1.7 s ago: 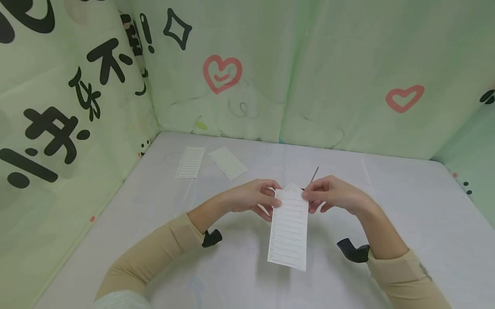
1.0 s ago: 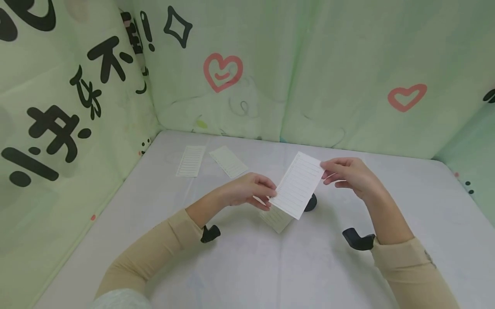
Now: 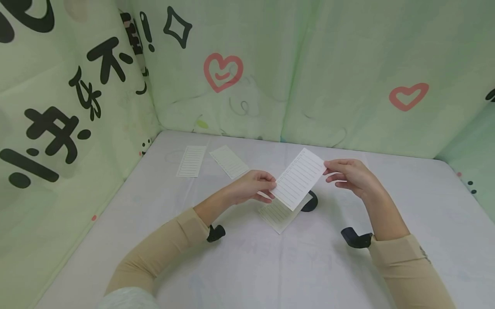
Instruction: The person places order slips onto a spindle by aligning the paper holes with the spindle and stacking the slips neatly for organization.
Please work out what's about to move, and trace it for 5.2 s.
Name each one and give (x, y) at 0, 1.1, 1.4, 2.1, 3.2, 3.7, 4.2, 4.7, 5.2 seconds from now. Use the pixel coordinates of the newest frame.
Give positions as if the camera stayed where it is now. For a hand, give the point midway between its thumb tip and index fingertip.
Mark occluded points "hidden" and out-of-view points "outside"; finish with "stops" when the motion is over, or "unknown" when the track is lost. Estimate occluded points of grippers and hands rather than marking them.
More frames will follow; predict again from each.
white lined order slip: (299, 179) (296, 184) (291, 195) (287, 205) stops
left hand: (283, 185) (281, 192) (276, 201) (273, 209) (268, 205) (240, 161) (230, 152) stops
right hand: (327, 165) (323, 171) (320, 183) (315, 195) stops

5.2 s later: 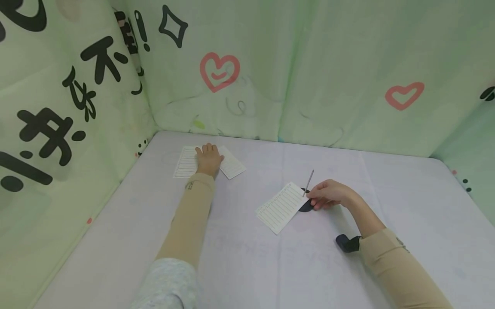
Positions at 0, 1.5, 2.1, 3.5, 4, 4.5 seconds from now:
white lined order slip: (231, 164) (232, 164) (231, 164) (230, 162) (237, 157) (247, 162)
left hand: (226, 152) (226, 152) (224, 152) (227, 143) (235, 141) (239, 148)

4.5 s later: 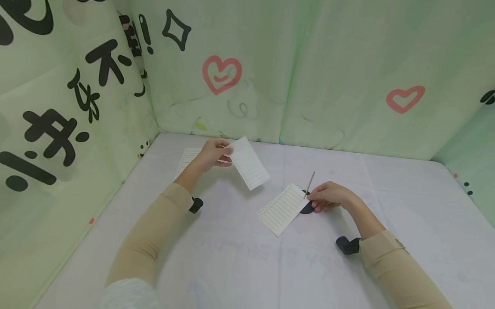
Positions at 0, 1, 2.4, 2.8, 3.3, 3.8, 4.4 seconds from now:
white lined order slip: (248, 163) (275, 197) (290, 194) (291, 182) (292, 183) stops
left hand: (240, 150) (269, 173) (285, 203) (276, 195) (276, 195) (277, 195) (280, 194)
right hand: (313, 199) (332, 172) (318, 176) (322, 167) stops

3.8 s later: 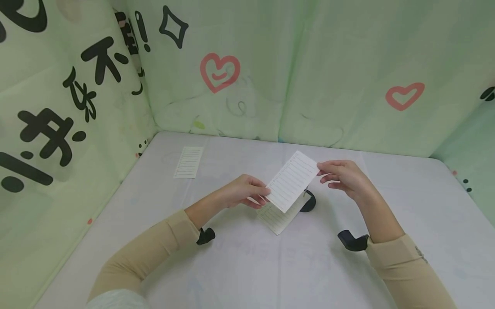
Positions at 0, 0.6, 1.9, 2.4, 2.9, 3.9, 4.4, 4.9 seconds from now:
white lined order slip: (292, 181) (295, 181) (289, 197) (286, 205) stops
left hand: (276, 193) (279, 192) (274, 206) (272, 212) (270, 214) (260, 202) (222, 165) (200, 150)
right hand: (321, 167) (324, 166) (317, 187) (314, 194) stops

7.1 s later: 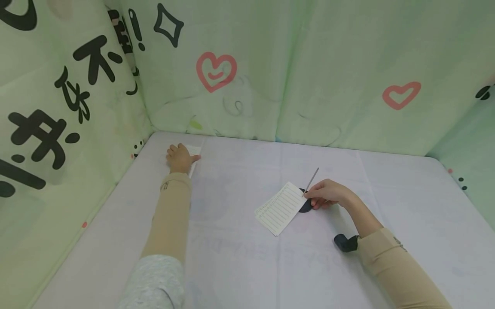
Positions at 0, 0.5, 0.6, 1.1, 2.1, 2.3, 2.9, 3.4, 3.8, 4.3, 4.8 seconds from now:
white lined order slip: (192, 163) (192, 163) (192, 163) (193, 155) (195, 154) (201, 155) (234, 172) (261, 186) (279, 201) (283, 209) (290, 193)
left hand: (198, 152) (198, 150) (198, 150) (197, 147) (199, 140) (207, 141) (239, 158) (265, 169) (282, 180) (287, 188) (284, 187)
right hand: (310, 197) (310, 197) (310, 197) (310, 197) (310, 197) (310, 196) (314, 194) (334, 168) (320, 177) (314, 188) (322, 175)

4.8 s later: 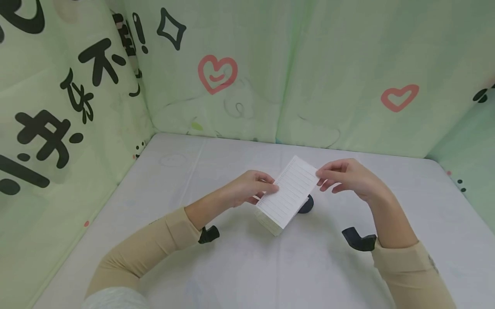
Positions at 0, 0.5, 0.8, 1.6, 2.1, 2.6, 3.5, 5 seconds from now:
white lined order slip: (288, 191) (294, 180) (294, 180) (293, 180) (294, 181) (293, 182) (286, 196) hidden
left hand: (284, 187) (282, 188) (283, 187) (280, 187) (282, 187) (281, 190) (274, 203) unknown
right hand: (321, 176) (324, 167) (323, 168) (321, 168) (322, 168) (321, 168) (314, 185) unknown

